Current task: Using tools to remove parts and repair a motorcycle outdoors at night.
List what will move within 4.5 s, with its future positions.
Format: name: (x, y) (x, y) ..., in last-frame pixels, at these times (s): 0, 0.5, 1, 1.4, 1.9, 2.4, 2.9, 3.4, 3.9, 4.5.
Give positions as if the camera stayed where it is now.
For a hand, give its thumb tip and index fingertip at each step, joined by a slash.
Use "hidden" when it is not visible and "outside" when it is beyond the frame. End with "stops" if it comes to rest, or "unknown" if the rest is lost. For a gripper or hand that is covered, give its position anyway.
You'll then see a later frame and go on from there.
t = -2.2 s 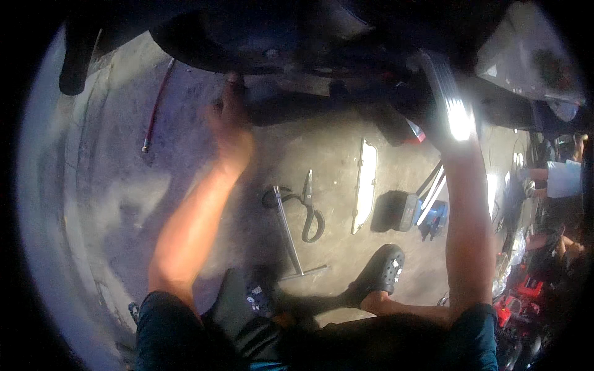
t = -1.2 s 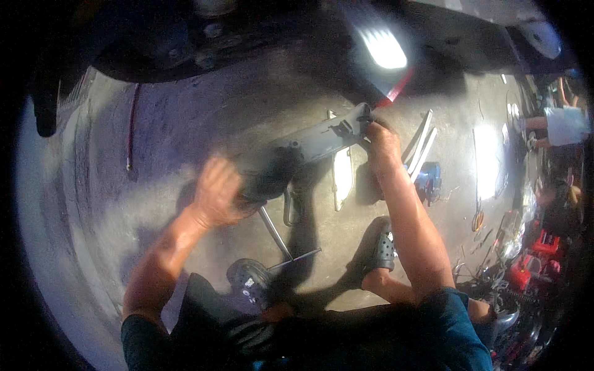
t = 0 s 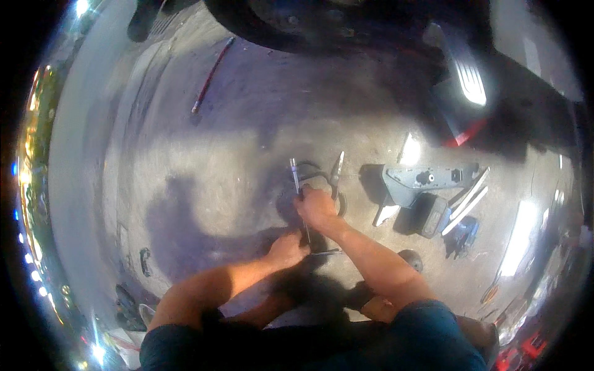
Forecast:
chrome T-handle socket wrench: (302, 206) (339, 163) (350, 149) (349, 151) (340, 147) (343, 147) (342, 148) (358, 134) (366, 144) (381, 168)
left hand: (308, 245)/(301, 236) (353, 255)/(339, 208) (362, 209)/(356, 175) (363, 208)/(355, 175) (349, 204)/(350, 181) (351, 203)/(343, 175) (376, 223)/(374, 202) (354, 199)/(375, 184) (335, 193)/(339, 198) (334, 226)/(321, 212)
right hand: (294, 195)/(304, 191) (338, 89)/(333, 105) (353, 62)/(345, 72) (350, 56)/(343, 77) (345, 55)/(341, 72) (348, 55)/(341, 66) (318, 259)/(312, 255) (263, 207)/(283, 182) (402, 193)/(377, 196) (473, 208)/(432, 204)

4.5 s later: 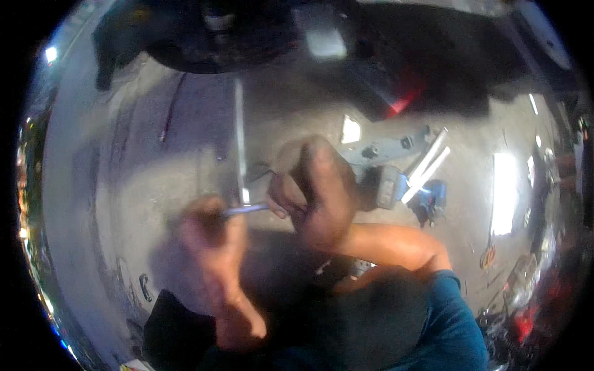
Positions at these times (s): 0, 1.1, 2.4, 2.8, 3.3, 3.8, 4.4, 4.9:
chrome T-handle socket wrench: (241, 144) (247, 138) (262, 139) (263, 134) (246, 137) (241, 140) (251, 126) (252, 130)
left hand: (245, 202)/(236, 194) (244, 187)/(258, 181) (254, 198)/(271, 190) (287, 205)/(254, 196) (285, 229)/(282, 207) (270, 214)/(238, 194) (272, 203)/(250, 174) (270, 205)/(249, 175)
right hand: (329, 153)/(286, 160) (247, 106)/(250, 130) (250, 114)/(246, 134) (248, 112)/(245, 131) (234, 122)/(236, 139) (230, 124)/(236, 132) (313, 36)/(299, 48) (303, 57)/(302, 50)

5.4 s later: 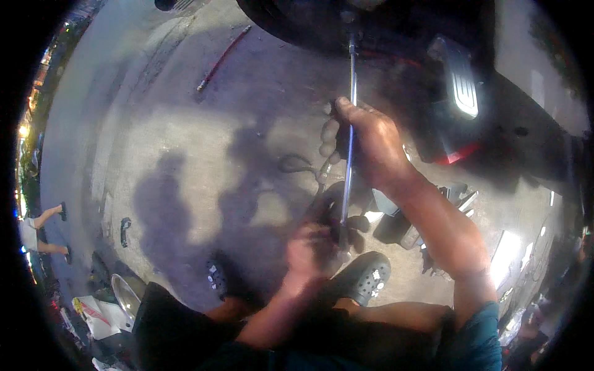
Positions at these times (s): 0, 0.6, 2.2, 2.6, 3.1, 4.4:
chrome T-handle socket wrench: (352, 134) (326, 135) (346, 137) (358, 135) (402, 163) (302, 117)
left hand: (338, 230)/(340, 199) (311, 207)/(313, 207) (337, 60)/(330, 67) (342, 45)/(347, 44) (349, 123)/(350, 129) (302, 191)/(300, 179)
right hand: (344, 100)/(328, 113) (326, 137)/(321, 143) (323, 135)/(320, 139) (347, 121)/(343, 149) (395, 159)/(389, 177) (297, 71)/(298, 94)

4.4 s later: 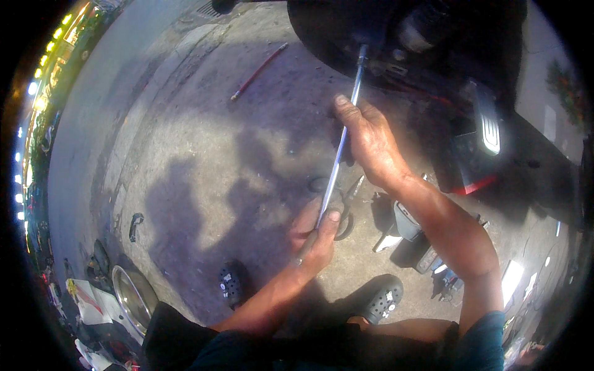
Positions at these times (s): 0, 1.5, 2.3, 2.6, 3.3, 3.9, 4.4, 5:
chrome T-handle socket wrench: (343, 139) (319, 146) (325, 150) (329, 145) (309, 143) (332, 152) (313, 144) (304, 145)
left hand: (334, 210)/(333, 198) (291, 225)/(287, 210) (303, 236)/(301, 225) (291, 260)/(367, 239) (240, 204)/(233, 179) (312, 242)/(343, 245) (294, 230)/(247, 220) (259, 223)/(259, 219)
right hand: (345, 94)/(339, 115) (328, 122)/(310, 145) (325, 115)/(318, 137) (325, 98)/(307, 122) (325, 107)/(315, 128) (342, 118)/(325, 134) (319, 110)/(300, 130) (307, 134)/(289, 157)

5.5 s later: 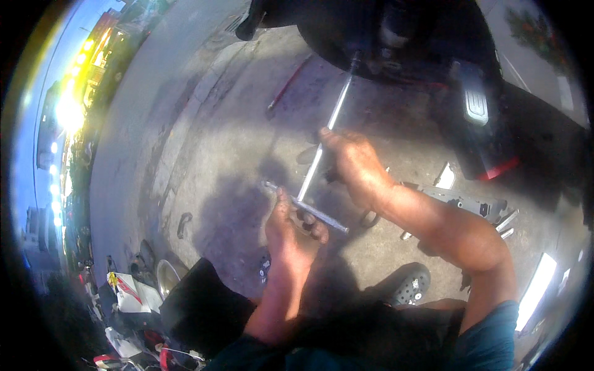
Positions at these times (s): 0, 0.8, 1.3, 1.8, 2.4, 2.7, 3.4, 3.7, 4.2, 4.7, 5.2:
chrome T-handle socket wrench: (326, 136) (331, 140) (333, 135) (337, 132) (333, 136) (335, 136) (336, 137) (342, 134) (335, 138) (345, 141) (318, 143)
left hand: (283, 195)/(304, 197) (304, 215)/(286, 202) (300, 212)/(278, 201) (307, 209)/(307, 206) (303, 208)/(301, 201) (303, 209)/(315, 213) (308, 205)/(340, 204) (340, 246)/(319, 205) (293, 210)/(328, 217) (304, 185)/(303, 174) (282, 178)/(298, 175)
right hand: (329, 124)/(318, 139) (331, 118)/(325, 134) (331, 123)/(324, 141) (334, 123)/(327, 139) (329, 124)/(325, 139) (330, 134)/(322, 146) (332, 135)/(329, 148) (331, 136)/(339, 148) (332, 123)/(332, 137) (325, 116)/(344, 138) (365, 47)/(361, 48)

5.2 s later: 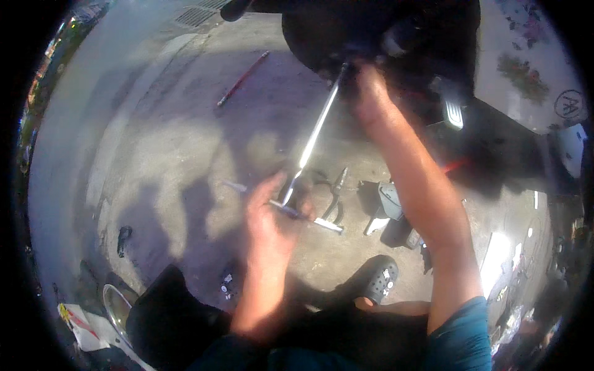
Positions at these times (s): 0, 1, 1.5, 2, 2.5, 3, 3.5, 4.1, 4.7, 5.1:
chrome T-handle socket wrench: (314, 137) (272, 178) (281, 189) (277, 186) (274, 187) (268, 186) (269, 189) (266, 192) (273, 179) (278, 197)
left hand: (273, 175)/(288, 172) (287, 213)/(287, 208) (305, 233)/(297, 221) (297, 226)/(287, 215) (300, 229)/(289, 219) (294, 228)/(288, 221) (295, 230)/(288, 220) (289, 226)/(281, 218) (307, 228)/(298, 217) (302, 243)/(296, 234)
right hand: (353, 50)/(344, 51) (356, 53)/(362, 48) (352, 183)/(360, 184) (442, 114)/(437, 103) (440, 112)/(434, 101) (440, 120)/(437, 113) (444, 121)/(438, 109) (425, 100)/(422, 95) (399, 189)/(402, 172) (379, 221)/(385, 197)

